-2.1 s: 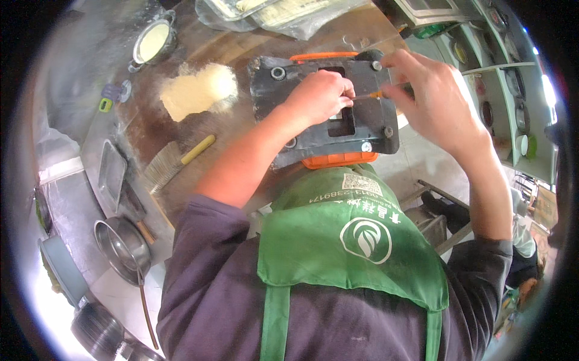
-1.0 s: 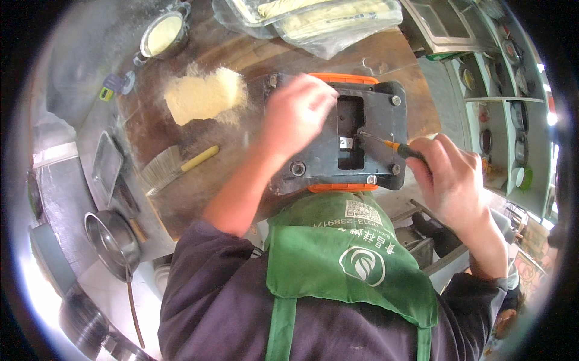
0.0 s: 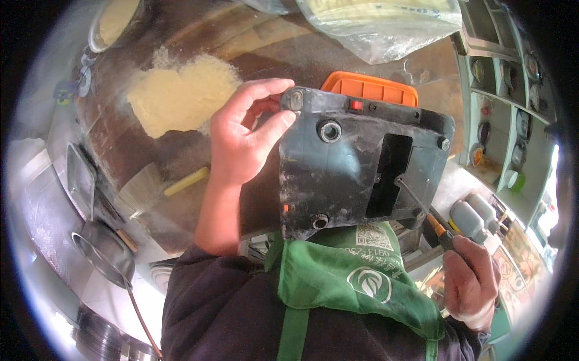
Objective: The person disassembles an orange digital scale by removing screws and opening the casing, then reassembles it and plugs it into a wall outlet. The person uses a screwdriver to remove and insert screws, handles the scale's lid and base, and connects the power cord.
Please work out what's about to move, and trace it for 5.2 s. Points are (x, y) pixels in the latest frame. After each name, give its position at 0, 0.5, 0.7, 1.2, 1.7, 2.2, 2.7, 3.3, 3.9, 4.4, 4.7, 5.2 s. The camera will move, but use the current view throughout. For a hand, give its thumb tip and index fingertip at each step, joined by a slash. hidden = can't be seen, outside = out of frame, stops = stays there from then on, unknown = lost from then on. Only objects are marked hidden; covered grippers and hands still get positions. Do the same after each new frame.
black and orange digital scale: (360, 161) (361, 163) (360, 161) (358, 155) (358, 150) (358, 146) (348, 142) (344, 137) (341, 147) (348, 156) (349, 158) (354, 161)
screwdriver with green and orange handle: (438, 227) (436, 229) (442, 226) (443, 222) (444, 208) (445, 205) (470, 189) (492, 173) (481, 179) (469, 149) (443, 138) (441, 138)
left hand: (289, 116)/(286, 84) (287, 117)/(290, 84) (283, 109)/(292, 83) (294, 83)/(297, 77) (291, 75)/(288, 69) (289, 73)/(287, 68) (283, 71)/(283, 66) (271, 70)/(272, 64) (263, 80)/(259, 83) (269, 90)/(277, 84) (279, 90)/(283, 87) (281, 91)/(288, 89)
right hand: (446, 263)/(456, 245) (445, 261)/(452, 245) (450, 251)/(463, 233) (447, 234)/(458, 228) (455, 210)/(465, 203) (463, 208)/(463, 203) (439, 221)/(440, 216) (495, 187)/(498, 173) (487, 192)/(488, 177) (474, 172)/(482, 158) (458, 161)/(469, 143) (458, 155)/(463, 146)

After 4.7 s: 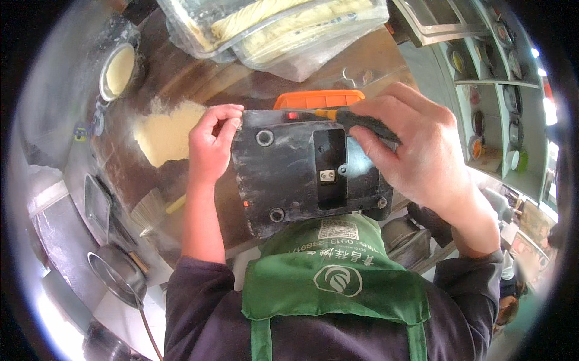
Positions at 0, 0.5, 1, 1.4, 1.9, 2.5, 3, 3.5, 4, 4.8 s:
screwdriver with green and orange handle: (337, 116) (265, 119) (285, 103) (276, 107) (275, 107) (269, 86) (381, 80) (381, 93) stops
small purple battery pack: (82, 127) (82, 127) (82, 127) (82, 127) (82, 127) (82, 127) (82, 127) (82, 127) (96, 114) hidden
left hand: (235, 120)/(238, 116) (237, 120)/(241, 117) (238, 122)/(240, 118) (238, 121)/(240, 118) (238, 121)/(240, 118) (237, 121)/(240, 117) (241, 141)/(230, 122) (141, 99)/(139, 103) (105, 123)/(102, 112) unknown
right hand: (367, 131)/(364, 111) (374, 129)/(377, 119) (370, 126)/(372, 117) (353, 130)/(356, 117) (352, 130)/(354, 117) (377, 114)/(382, 101) (382, 100)/(384, 90) (407, 113)/(407, 104) (434, 166)/(437, 160) (252, 182)/(238, 103)

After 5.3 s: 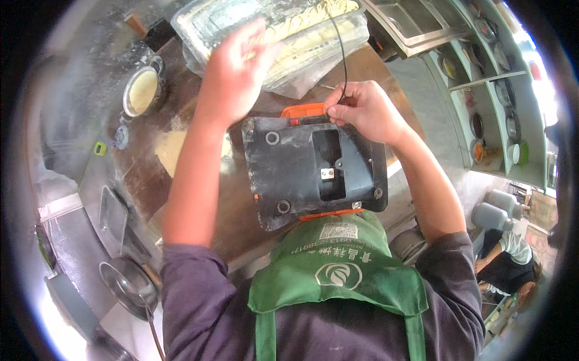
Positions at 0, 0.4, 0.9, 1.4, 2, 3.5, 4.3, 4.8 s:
thin black power cord: (343, 52) (322, 53) (313, 61) (315, 60) (304, 60) stops
left hand: (273, 46)/(264, 30) (255, 124)/(256, 117) (254, 123)/(257, 116) (253, 122)/(256, 115) (247, 126)/(251, 117) (289, 122)/(285, 120) (284, 121)/(280, 119) (288, 125)/(280, 122)
right hand: (330, 112)/(329, 113) (312, 113)/(311, 111) (312, 116)/(311, 114) (313, 115)/(313, 113) (375, 110)/(380, 100) (366, 139)/(374, 122) stops

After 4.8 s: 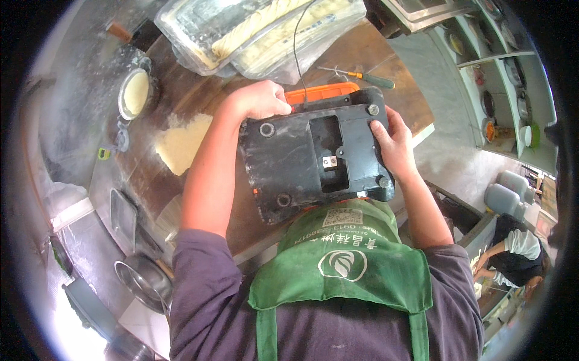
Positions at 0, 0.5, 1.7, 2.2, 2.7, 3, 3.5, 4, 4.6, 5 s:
thin black power cord: (295, 43) (295, 43) (295, 43) (295, 43) outside outside stops
left hand: (286, 112)/(278, 109) (286, 112)/(280, 108) (291, 110)/(279, 108) (309, 112)/(296, 109) (307, 110)/(306, 102) (308, 111)/(312, 104) (310, 111)/(305, 101) (310, 112)/(305, 104) (282, 8)/(277, 2) unknown
right hand: (371, 122)/(377, 105) (370, 122)/(376, 104) (370, 121)/(374, 104) (371, 127)/(374, 104) (370, 126)/(372, 105) (370, 125)/(373, 103) (370, 125)/(373, 104) (369, 126)/(372, 105) (367, 127)/(370, 107) (363, 135)/(369, 110)

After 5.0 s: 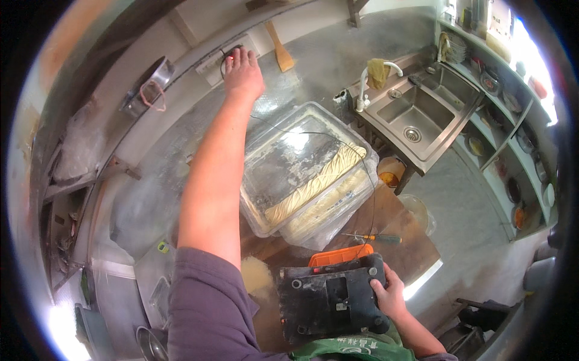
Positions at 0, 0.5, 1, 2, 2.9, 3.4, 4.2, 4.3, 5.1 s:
thin black power cord: (348, 144) (348, 144) (348, 144) (348, 144) (348, 144) (348, 144) (348, 144) (348, 144) (335, 137)
left hand: (253, 75)/(249, 51) (254, 78)/(250, 54) (293, 246)/(295, 236) (273, 75)/(262, 55) (266, 79)/(256, 62) (264, 83)/(259, 70) (334, 237)/(330, 234) (325, 252)/(321, 249) (330, 267)/(326, 264)

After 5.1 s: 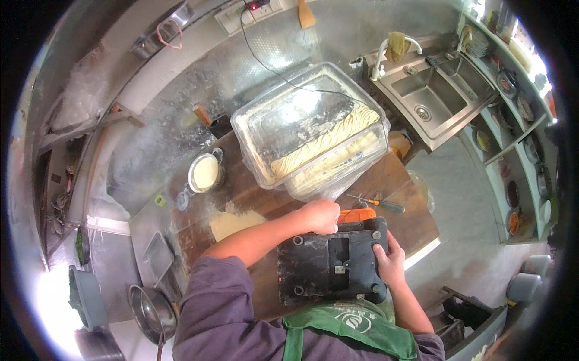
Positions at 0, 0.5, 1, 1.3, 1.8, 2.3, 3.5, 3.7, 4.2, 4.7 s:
thin black power cord: (351, 97) (350, 95) (358, 96) (356, 97) (375, 123) (375, 126) (348, 95) (349, 95) (345, 94) (350, 101)
left hand: (331, 228)/(328, 225) (330, 229)/(323, 228) (331, 226)/(324, 227) (327, 229)/(321, 228) (317, 219)/(314, 220) (323, 226)/(317, 226) (330, 230)/(330, 225) (331, 230)/(328, 226) (330, 228)/(331, 221) (278, 236)/(269, 221)
right hand: (374, 247)/(382, 229) (374, 246)/(382, 229) (373, 247)/(380, 229) (373, 246)/(379, 229) (372, 245)/(380, 229) (372, 245)/(381, 229) (374, 245)/(379, 228) (374, 245)/(379, 228) (374, 244)/(378, 228) (376, 263)/(374, 263)

